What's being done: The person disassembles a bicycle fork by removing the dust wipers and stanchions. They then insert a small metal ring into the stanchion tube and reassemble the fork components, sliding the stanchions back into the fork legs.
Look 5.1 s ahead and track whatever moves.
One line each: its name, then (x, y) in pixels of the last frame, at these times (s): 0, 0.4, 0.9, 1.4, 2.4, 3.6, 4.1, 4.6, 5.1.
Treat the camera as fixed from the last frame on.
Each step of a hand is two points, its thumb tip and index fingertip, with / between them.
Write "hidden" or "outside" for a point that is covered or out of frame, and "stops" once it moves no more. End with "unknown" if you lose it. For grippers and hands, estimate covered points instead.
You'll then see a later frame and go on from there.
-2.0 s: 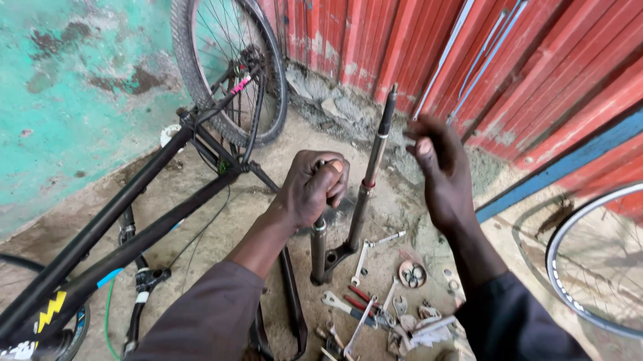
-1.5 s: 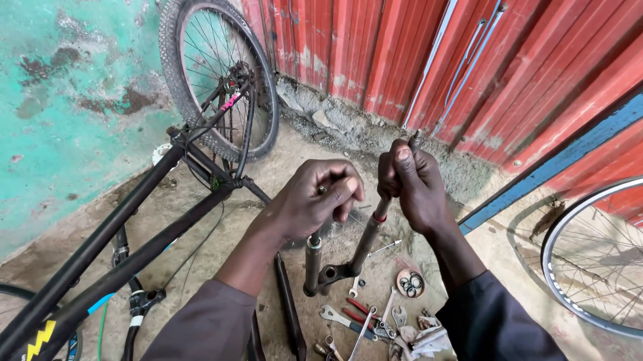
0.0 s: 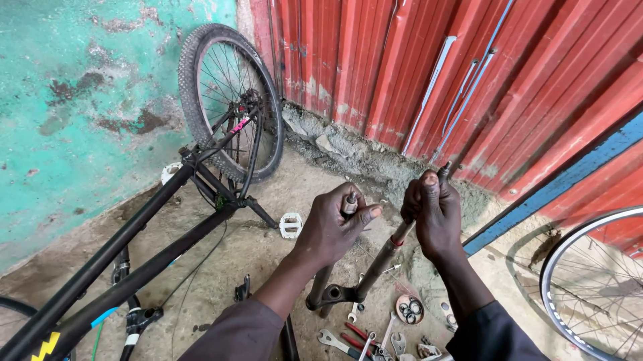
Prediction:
bicycle fork upper assembly with silver stanchions: (380, 261) (381, 261) (376, 258) (375, 263) (387, 258) (383, 264) (380, 266) (373, 280) (381, 273)
left hand: (378, 206)/(359, 216) (370, 186)/(356, 218) (345, 180)/(337, 214) (348, 198)/(336, 221) (351, 206)/(352, 229) (363, 187)/(351, 221) (344, 180)/(338, 219) (347, 231)/(336, 218) (306, 304)/(313, 304)
right hand: (434, 174)/(423, 202) (430, 175)/(419, 202) (423, 171)/(415, 202) (412, 180)/(404, 206) (432, 178)/(422, 208) (430, 181)/(418, 210) (428, 187)/(413, 216) (433, 194)/(418, 222) (443, 190)/(431, 210)

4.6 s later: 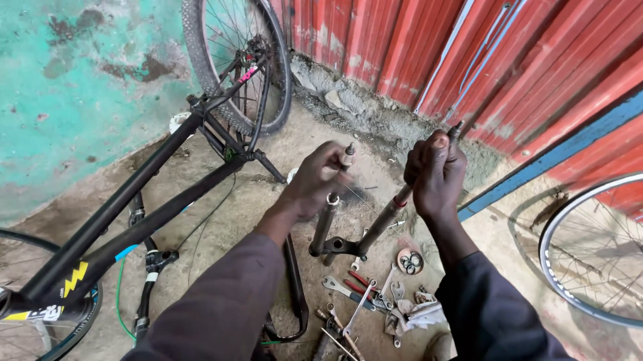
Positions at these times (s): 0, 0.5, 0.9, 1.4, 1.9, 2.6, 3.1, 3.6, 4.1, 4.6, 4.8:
bicycle fork upper assembly with silver stanchions: (380, 223) (387, 222) (394, 217) (396, 212) (399, 210) (396, 209) (392, 208) (365, 189) (283, 116) (298, 116) (301, 117)
left hand: (355, 176)/(345, 165) (313, 253)/(320, 253) (308, 251)/(315, 250) (312, 249)/(323, 258) (324, 110)/(361, 126) (371, 139)/(367, 160) (364, 144)/(359, 159) (329, 194)/(325, 208) (257, 122)/(255, 147) (237, 122)/(232, 144) (239, 119)/(235, 142)
right hand: (444, 136)/(427, 166) (455, 132)/(441, 154) (466, 129)/(451, 154) (465, 123)/(448, 149) (452, 118)/(437, 152) (442, 119)/(426, 149) (436, 119)/(421, 143) (457, 124)/(436, 136) (369, 232)/(365, 202) (358, 192)/(374, 188) (369, 183)/(369, 203)

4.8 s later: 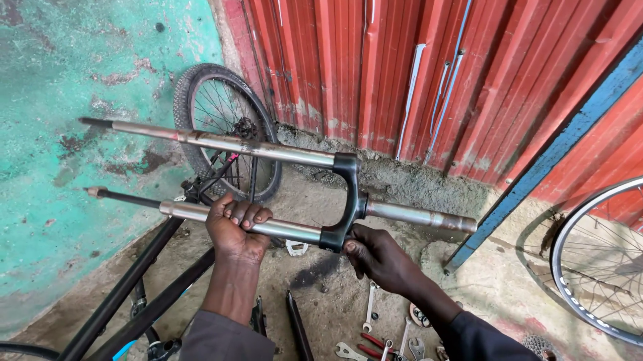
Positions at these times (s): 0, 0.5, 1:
bicycle fork upper assembly with silver stanchions: (276, 189) (277, 180) (296, 176)
left hand: (223, 196)/(221, 218) (257, 186)/(262, 192) (287, 195)/(284, 211)
right hand: (345, 241)/(349, 260) (359, 246)/(339, 254) (344, 279)/(346, 295)

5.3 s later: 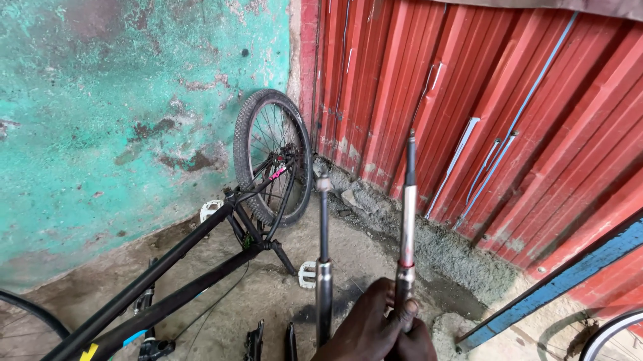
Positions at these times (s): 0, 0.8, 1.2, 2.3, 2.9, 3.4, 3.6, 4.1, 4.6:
bicycle fork upper assembly with silver stanchions: (367, 286) (380, 288) (381, 299) (379, 303) (381, 305) (377, 305) (374, 305) stops
left hand: (411, 301)/(406, 304) (336, 237)/(349, 222) (347, 239)/(371, 234) (354, 245)/(368, 249) (357, 247)/(371, 251) (349, 242)/(369, 240) (345, 242)/(365, 239) stops
right hand: (393, 322)/(402, 331) (395, 310)/(396, 316) (396, 318)/(392, 319) (392, 323)/(386, 322) (390, 326)/(385, 324) stops

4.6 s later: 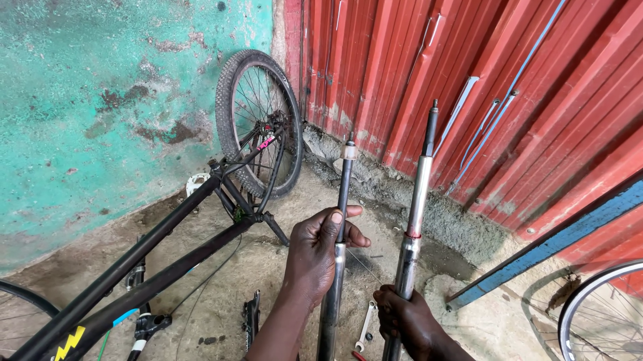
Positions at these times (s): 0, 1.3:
bicycle fork upper assembly with silver stanchions: (370, 279) (399, 237)
left hand: (341, 214)/(359, 209) (394, 303)/(389, 286)
right hand: (381, 296)/(377, 295) (393, 244)/(392, 263)

